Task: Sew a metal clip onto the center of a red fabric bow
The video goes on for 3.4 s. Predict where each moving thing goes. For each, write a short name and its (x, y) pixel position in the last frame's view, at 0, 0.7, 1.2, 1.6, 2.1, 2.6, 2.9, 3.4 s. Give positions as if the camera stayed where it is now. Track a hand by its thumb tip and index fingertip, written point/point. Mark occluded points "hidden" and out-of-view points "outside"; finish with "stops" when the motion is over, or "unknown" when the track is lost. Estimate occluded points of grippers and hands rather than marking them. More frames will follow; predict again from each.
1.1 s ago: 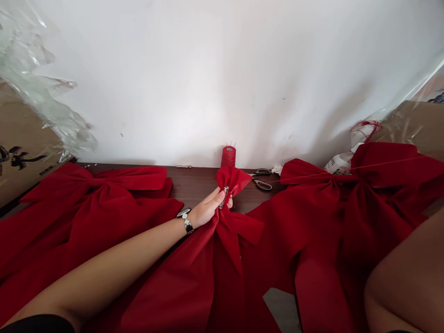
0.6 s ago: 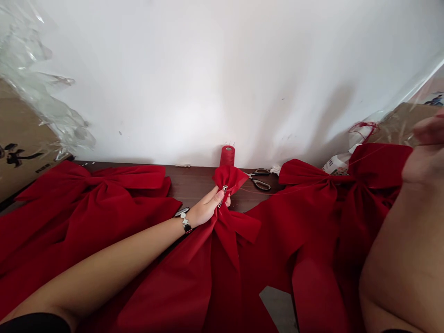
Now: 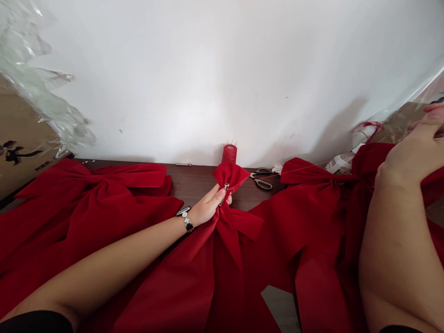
sewing needle with red thread: hidden (241, 186) (239, 192) (239, 193) (240, 193) (234, 192) (234, 189) (235, 188)
left hand: (224, 187)/(228, 201) (223, 189)/(230, 198) (227, 195)/(231, 198) (228, 197)/(232, 197) (228, 197)/(233, 198) (228, 192)/(231, 197) stops
right hand: (436, 119)/(439, 118) (243, 190)/(242, 191) (237, 193)/(239, 195) (238, 194)/(239, 197) (240, 192)/(243, 199) (233, 193)/(236, 194) (234, 190)/(237, 192) (237, 189)/(237, 191)

